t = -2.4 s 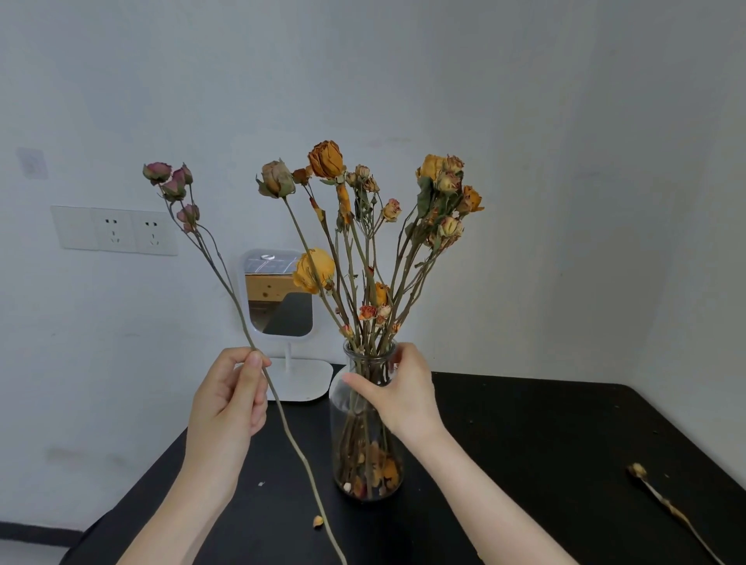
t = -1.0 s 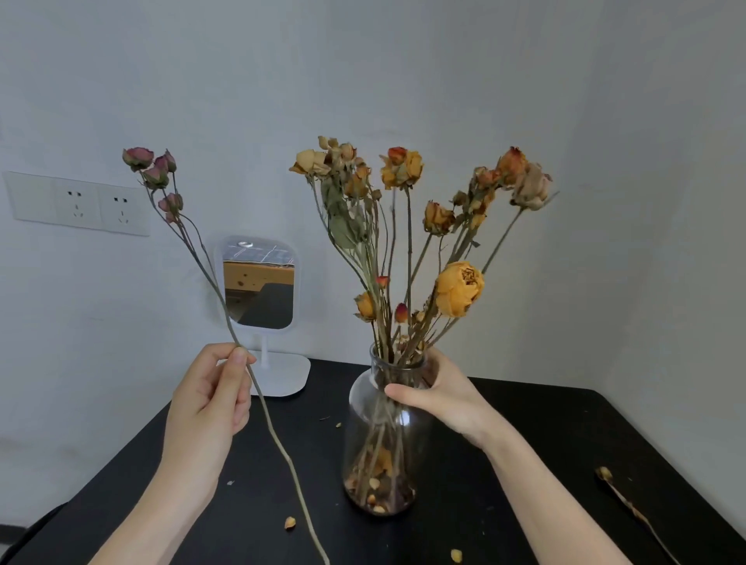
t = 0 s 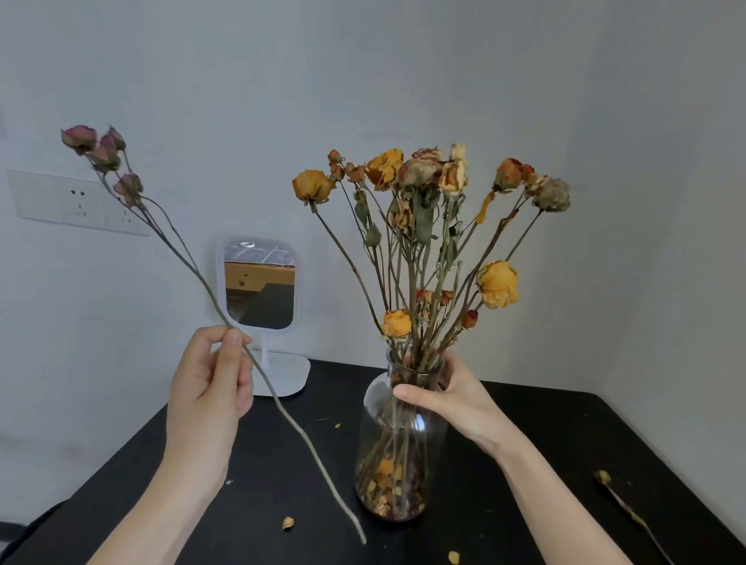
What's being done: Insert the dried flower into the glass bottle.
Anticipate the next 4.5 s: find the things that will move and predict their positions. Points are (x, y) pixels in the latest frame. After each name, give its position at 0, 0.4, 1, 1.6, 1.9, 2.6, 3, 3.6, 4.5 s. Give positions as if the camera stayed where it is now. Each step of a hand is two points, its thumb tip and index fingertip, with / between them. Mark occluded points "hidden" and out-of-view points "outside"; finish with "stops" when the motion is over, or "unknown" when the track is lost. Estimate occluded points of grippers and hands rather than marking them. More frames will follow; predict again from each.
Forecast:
clear glass bottle: (401, 443) (405, 445) (417, 450) (417, 451) (417, 451) (417, 451) (415, 450) (416, 447) (418, 444)
long dried stem with purple buds: (226, 322) (199, 247) (155, 195) (296, 173) (299, 143) (374, 151) (356, 160) (393, 290) (412, 313)
bouquet of dried yellow roses: (422, 262) (429, 263) (439, 267) (442, 270) (442, 268) (448, 268) (443, 267) (443, 268) (453, 265)
left hand: (231, 329)/(254, 342) (201, 247)/(225, 265) (167, 211)/(187, 211) (298, 192)/(316, 188) (298, 152)/(314, 166) (379, 183)/(371, 204) (361, 161)/(362, 182) (393, 295)/(406, 301) (403, 337)/(403, 324)
right hand: (393, 389)/(403, 345) (398, 391)/(406, 357) (417, 401)/(406, 360) (419, 402)/(408, 362) (419, 401)/(408, 361) (417, 402)/(409, 359) (416, 401)/(406, 363) (410, 397)/(407, 353) (415, 393)/(417, 353)

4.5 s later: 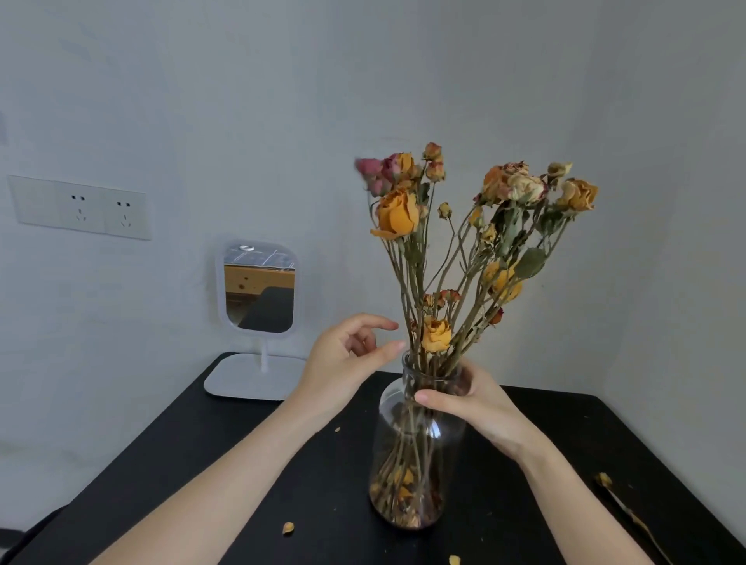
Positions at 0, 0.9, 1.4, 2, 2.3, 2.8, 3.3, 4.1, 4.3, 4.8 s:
clear glass bottle: (418, 447) (427, 454) (428, 456) (406, 451) (394, 445) (388, 440) (387, 442) (380, 441) stops
short dried stem with small orange bud: (639, 522) outside outside (593, 368) (616, 316) (579, 285) (550, 290) (452, 292) (443, 293) (407, 316)
bouquet of dried yellow roses: (452, 268) (426, 261) (429, 263) (404, 266) (394, 264) (391, 261) (393, 265) stops
left hand: (403, 340)/(402, 327) (464, 402)/(441, 370) (461, 401)/(434, 368) (430, 402)/(417, 362) (422, 399)/(406, 353) (417, 385)/(387, 341) (424, 391)/(392, 336) (416, 396)/(381, 343) stops
right hand: (415, 396)/(416, 356) (630, 506)/(645, 495) (623, 507)/(628, 512) (610, 346)/(609, 342) (635, 298)/(645, 299) (572, 273)/(575, 272) (545, 277)/(550, 275) (445, 265)/(448, 269) (438, 259)/(438, 262) (402, 284)/(404, 286)

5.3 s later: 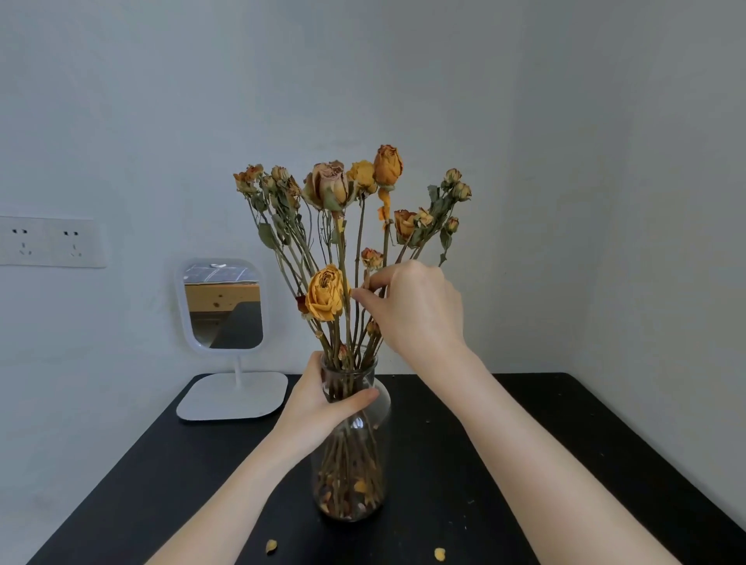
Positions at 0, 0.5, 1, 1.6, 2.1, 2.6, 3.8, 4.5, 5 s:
clear glass bottle: (350, 446) (351, 445) (347, 445) (347, 439) (347, 439) (347, 439) (347, 439) (346, 436) (371, 367)
short dried stem with small orange bud: (364, 320) (361, 325) (355, 325) (354, 326) (372, 299) (366, 283) (363, 294) (393, 257) (393, 257)
bouquet of dried yellow roses: (347, 271) (348, 270) (346, 269) (347, 267) (358, 239) (355, 234) (354, 234) (352, 257) (383, 206)
left hand: (381, 391)/(348, 349) (380, 392)/(350, 352) (373, 390)/(349, 350) (347, 354)/(347, 351) (334, 334)/(333, 301) (350, 337)/(350, 309) (345, 340)/(339, 302) (376, 472)/(331, 393) (394, 386)/(352, 339)
right hand: (352, 280)/(360, 281) (351, 282)/(367, 282) (344, 283)/(354, 272) (359, 367)/(370, 348) (375, 333)/(365, 306) (357, 329)/(369, 339) (363, 331)/(361, 317) (328, 399)/(344, 364) (359, 321)/(367, 306)

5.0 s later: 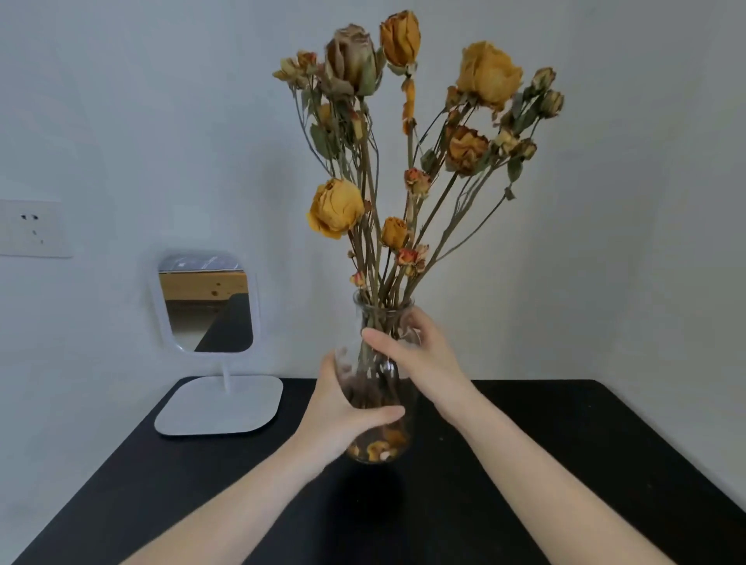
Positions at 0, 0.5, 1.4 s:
clear glass bottle: (379, 384) (391, 358) (393, 353)
bouquet of dried yellow roses: (396, 186) (400, 213) (398, 220)
left hand: (408, 409)/(356, 347) (413, 377)/(368, 335) (415, 368)/(365, 328)
right hand: (365, 329)/(375, 309) (379, 315)/(388, 300) (383, 318)/(384, 309)

